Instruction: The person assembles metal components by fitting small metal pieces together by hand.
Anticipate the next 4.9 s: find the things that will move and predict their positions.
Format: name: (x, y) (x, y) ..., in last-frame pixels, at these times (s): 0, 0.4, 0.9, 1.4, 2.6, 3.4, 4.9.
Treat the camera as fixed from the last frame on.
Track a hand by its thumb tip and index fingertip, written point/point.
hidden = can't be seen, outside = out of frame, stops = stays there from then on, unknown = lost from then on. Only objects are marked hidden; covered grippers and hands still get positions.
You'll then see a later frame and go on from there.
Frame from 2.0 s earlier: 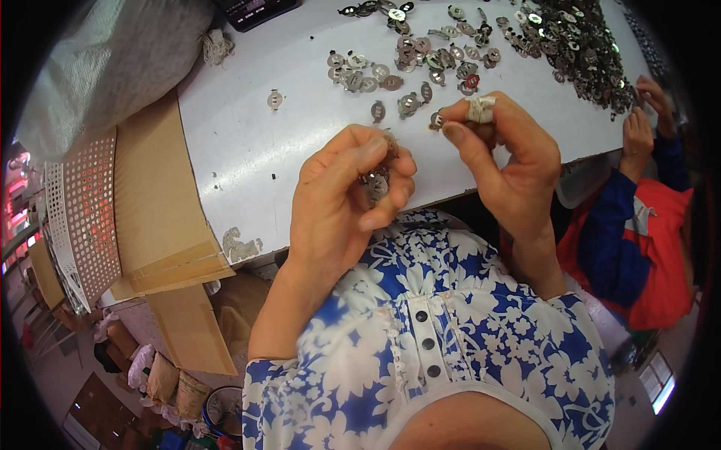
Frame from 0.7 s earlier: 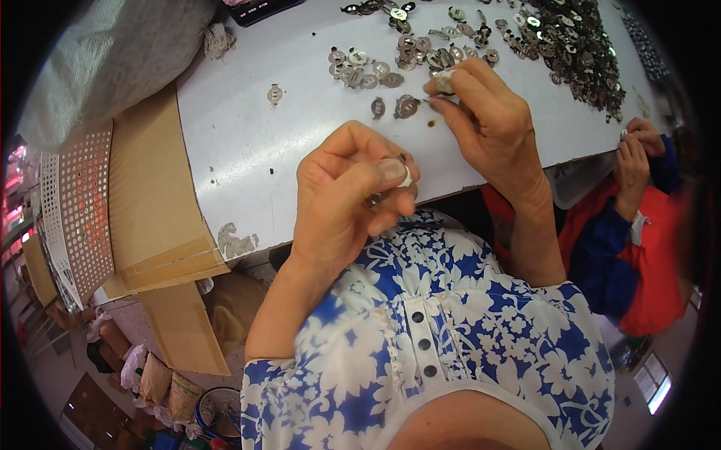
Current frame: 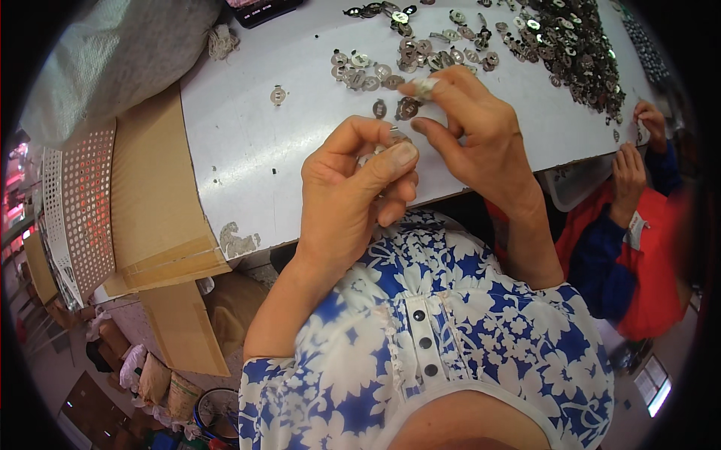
handful of small metal pieces: (367, 164) (380, 192) (358, 169) (335, 146) (366, 150) (365, 158) hidden
left hand: (408, 147)/(397, 146) (389, 142)/(400, 152) (397, 128)/(396, 156) (361, 99)/(358, 127) (409, 140)/(408, 137) (407, 145)/(414, 141) (394, 129)/(414, 124)
right hand: (430, 115)/(422, 97) (442, 110)/(449, 106) (443, 114)/(440, 102) (446, 109)/(444, 99) (432, 148)/(430, 136) (431, 155)/(434, 137) (441, 145)/(447, 126)

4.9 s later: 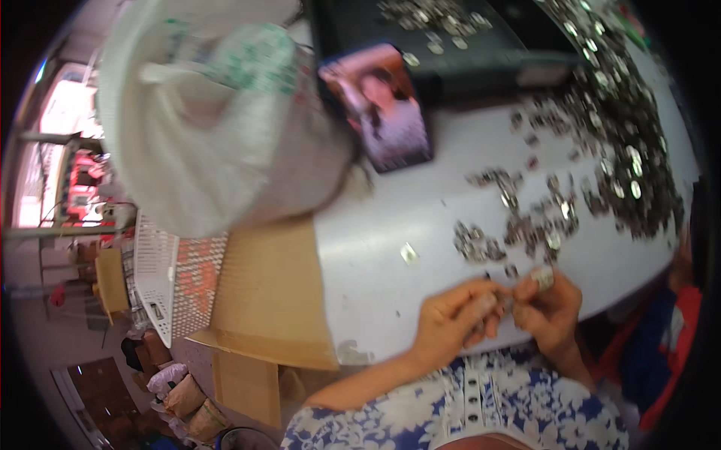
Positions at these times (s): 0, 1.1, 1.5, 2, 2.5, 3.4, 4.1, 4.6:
handful of small metal pieces: hidden (467, 305) (466, 309) (453, 331) (453, 328) (450, 325) (467, 323) (462, 323)
oval metal clasp piece: (511, 271) (511, 271) (511, 271) (511, 271) (505, 270) (467, 303) hidden hidden
left hand: (488, 300)/(501, 290) (497, 307)/(498, 287) (498, 310)/(494, 301) (462, 305)/(465, 302) (456, 306)/(459, 302) (456, 297)/(462, 295) (481, 300)/(493, 294) (468, 287)/(492, 286)
right hand: (518, 310)/(524, 294) (518, 297)/(523, 281) (516, 297)/(516, 285) (524, 281)/(524, 269) (514, 271)/(521, 273) (492, 289)/(491, 276) (509, 272)/(508, 271) (515, 266)/(518, 263)

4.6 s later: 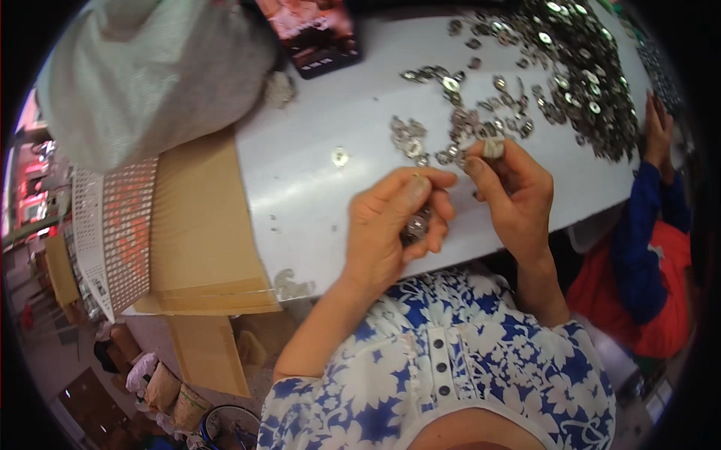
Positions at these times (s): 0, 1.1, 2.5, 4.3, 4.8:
handful of small metal pieces: (416, 226) (411, 228) (400, 198) (396, 202) (405, 225)
oval metal clasp piece: hidden hidden hidden (457, 177) (423, 185)
left hand: (419, 178)/(448, 182) (426, 199)/(419, 199) (430, 184)/(430, 178) (431, 190)/(433, 177) (413, 184)/(421, 181)
right hand: (471, 164)/(475, 162) (474, 156)/(471, 149) (479, 174)/(472, 152) (465, 185)/(469, 160) (460, 192)/(460, 165)

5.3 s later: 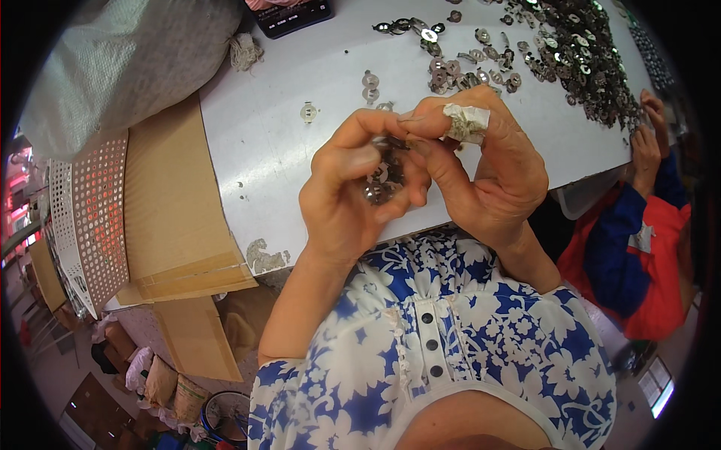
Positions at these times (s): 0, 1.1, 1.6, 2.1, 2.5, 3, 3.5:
handful of small metal pieces: (383, 177) (350, 181) (367, 192) (348, 210) (344, 208) (358, 200) (354, 199)
oval metal clasp piece: hidden (401, 132) (409, 142) (372, 165) hidden hidden hidden
left hand: (371, 136)/(404, 134) (344, 149)/(362, 131) (370, 143)/(380, 150) (354, 169)/(366, 163) (347, 165)/(360, 158) (343, 150)/(363, 163) (338, 148)/(364, 147)
right hand: (424, 139)/(428, 114) (419, 143)/(420, 124) (429, 142)/(430, 130) (402, 113)/(409, 108) (388, 122)/(399, 117) (380, 101)/(381, 89) (394, 96)/(385, 95)

